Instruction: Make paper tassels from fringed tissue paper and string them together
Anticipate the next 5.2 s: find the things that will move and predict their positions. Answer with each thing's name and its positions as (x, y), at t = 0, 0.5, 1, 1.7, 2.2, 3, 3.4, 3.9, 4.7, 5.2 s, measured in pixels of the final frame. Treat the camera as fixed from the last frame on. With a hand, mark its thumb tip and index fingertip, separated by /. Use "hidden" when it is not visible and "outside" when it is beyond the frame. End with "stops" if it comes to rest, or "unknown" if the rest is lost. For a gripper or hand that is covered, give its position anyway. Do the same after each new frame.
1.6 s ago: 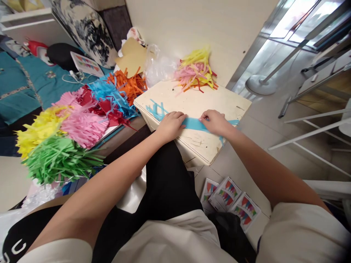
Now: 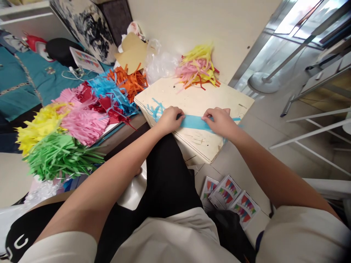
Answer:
left hand: (181, 117)/(183, 118) (197, 143)/(193, 127) (198, 140)/(193, 125) (196, 138)/(193, 124) (188, 134)/(184, 121) (180, 119)/(183, 117) (176, 124)/(179, 121) (176, 124)/(177, 127) (176, 125)/(176, 128) (180, 126)/(178, 127)
right hand: (202, 118)/(204, 121) (200, 118)/(201, 121) (204, 127)/(196, 123) (199, 134)/(194, 124) (200, 134)/(197, 122) (198, 124)/(193, 124) (198, 124)/(192, 125) (197, 126)/(193, 126) (197, 127)/(193, 129) (197, 124)/(197, 130)

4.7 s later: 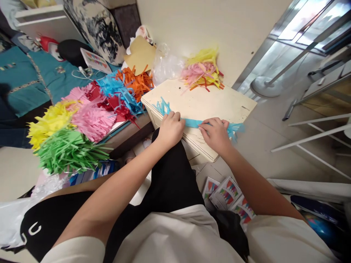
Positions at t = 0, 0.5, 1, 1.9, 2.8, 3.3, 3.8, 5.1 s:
left hand: (181, 124)/(181, 127) (184, 125)/(183, 127) (184, 123)/(180, 126) (183, 122)/(179, 124) (199, 141)/(199, 127) (183, 130)/(188, 129) (187, 123)/(187, 127) (185, 119)/(182, 121)
right hand: (201, 127)/(197, 129) (201, 124)/(201, 130) (204, 124)/(206, 129) (205, 124)/(205, 130) (201, 135)/(193, 123) (203, 132)/(195, 126) (199, 127)/(196, 129) (201, 121)/(204, 128)

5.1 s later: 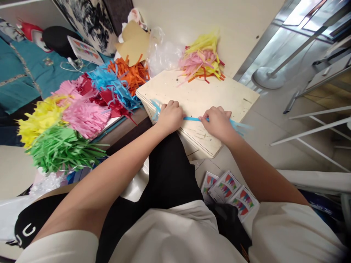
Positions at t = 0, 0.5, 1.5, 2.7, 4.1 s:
blue fringed tissue paper tassel: (192, 118) (191, 118) (190, 117) (190, 116) (208, 118)
left hand: (183, 114)/(180, 115) (182, 111)/(184, 111) (179, 117)/(182, 120) (181, 113)/(183, 116) (183, 115)/(186, 119)
right hand: (200, 115)/(203, 122) (202, 116)/(201, 118) (200, 124)/(194, 123) (196, 114)/(194, 119) (194, 124)/(189, 116)

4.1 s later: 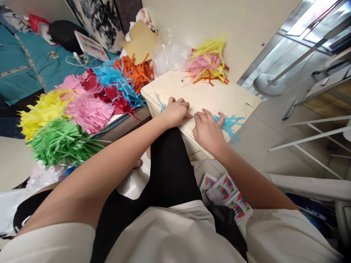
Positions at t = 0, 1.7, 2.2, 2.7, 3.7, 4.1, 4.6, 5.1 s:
blue fringed tissue paper tassel: (211, 120) (147, 155) (90, 142) (93, 150) (96, 139) (103, 136) (100, 145) (93, 152)
left hand: (186, 116)/(189, 120) (140, 148)/(139, 150) (67, 143)/(91, 136) (62, 132)/(81, 131) (79, 124)/(87, 120) (86, 125)/(89, 120) (87, 131)/(88, 120) (78, 135)/(88, 128)
right hand: (197, 126)/(192, 117) (149, 138)/(157, 138) (74, 136)/(98, 132) (74, 128)/(83, 120) (73, 122)/(86, 114) (75, 122)/(90, 114) (64, 120)/(87, 118) (61, 123)/(84, 120)

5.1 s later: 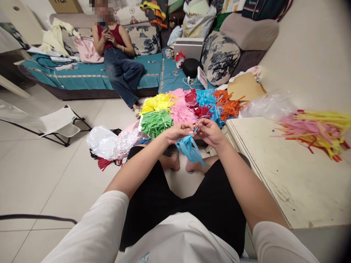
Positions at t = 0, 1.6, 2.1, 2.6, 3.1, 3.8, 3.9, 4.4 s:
blue fringed tissue paper tassel: (190, 148) (189, 141) (188, 142) (186, 148) (180, 144) stops
small white tie strip: hidden hidden hidden (212, 117) (193, 126) stops
left hand: (193, 134)/(192, 131) (197, 134)/(197, 140) (197, 134)/(197, 141) (196, 133)/(196, 139) (191, 128)/(191, 133) (189, 133)/(188, 139) (189, 134)/(188, 139) (191, 132)/(189, 134)
right hand: (199, 126)/(197, 126) (269, 108)/(269, 109) (277, 104)/(271, 106) (211, 105)/(216, 114) (192, 120)/(196, 125) (186, 127)/(192, 131) (185, 129)/(192, 132) (188, 125)/(194, 129)

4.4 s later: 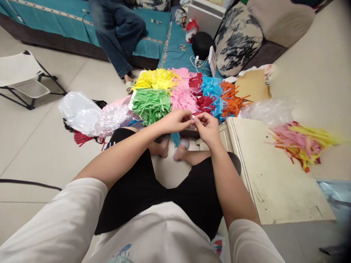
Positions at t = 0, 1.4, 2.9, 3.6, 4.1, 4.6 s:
blue fringed tissue paper tassel: (177, 137) (323, 133) stops
left hand: (192, 123)/(189, 124) (189, 141)/(193, 139) (188, 141)/(190, 141) stops
right hand: (191, 115)/(195, 120) (260, 129)/(262, 129) (218, 110)/(220, 113) (217, 119)/(214, 111) (211, 113)/(210, 108) (213, 114)/(209, 110)

